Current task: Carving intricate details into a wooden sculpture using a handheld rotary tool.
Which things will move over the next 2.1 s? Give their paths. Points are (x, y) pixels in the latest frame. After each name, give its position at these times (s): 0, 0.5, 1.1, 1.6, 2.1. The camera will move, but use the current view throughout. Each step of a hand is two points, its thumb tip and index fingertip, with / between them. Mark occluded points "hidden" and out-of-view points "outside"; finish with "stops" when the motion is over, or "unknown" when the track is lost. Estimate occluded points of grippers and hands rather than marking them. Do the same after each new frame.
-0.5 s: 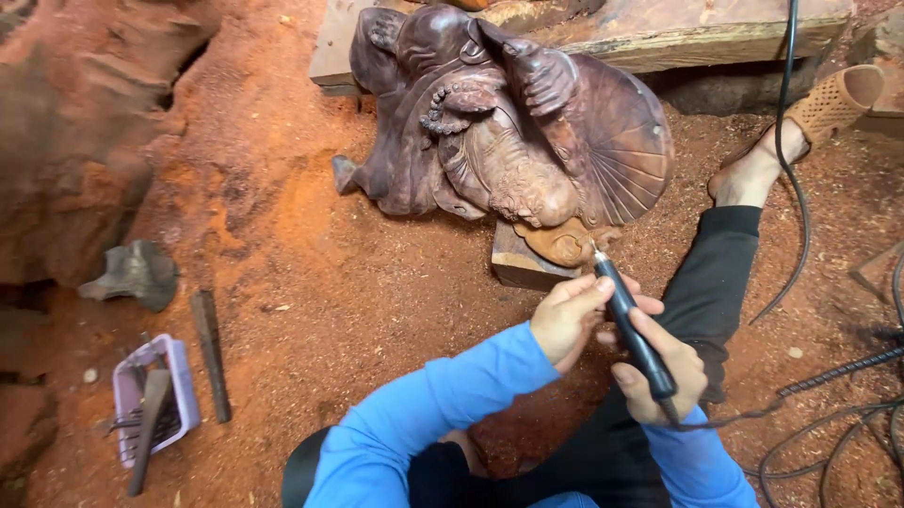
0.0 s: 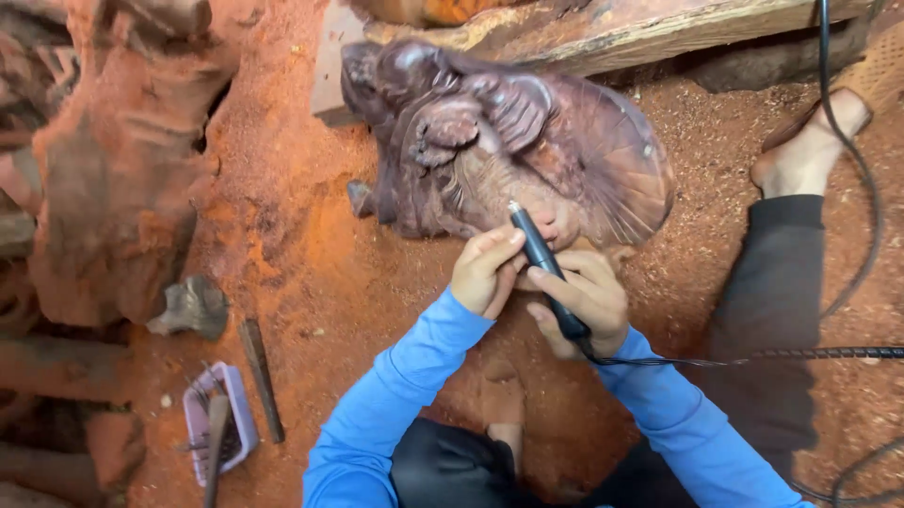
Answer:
black handheld rotary tool: (547, 271) (544, 235) (527, 225) (528, 217) (522, 216)
left hand: (522, 234)/(543, 225) (514, 196)/(538, 190) (503, 185)/(523, 185) (502, 186)/(522, 186) (490, 183)/(510, 192)
right hand: (533, 303)/(530, 271) (533, 256)/(522, 222) (521, 261)/(508, 229) (526, 253)/(508, 231) (528, 252)/(507, 232)

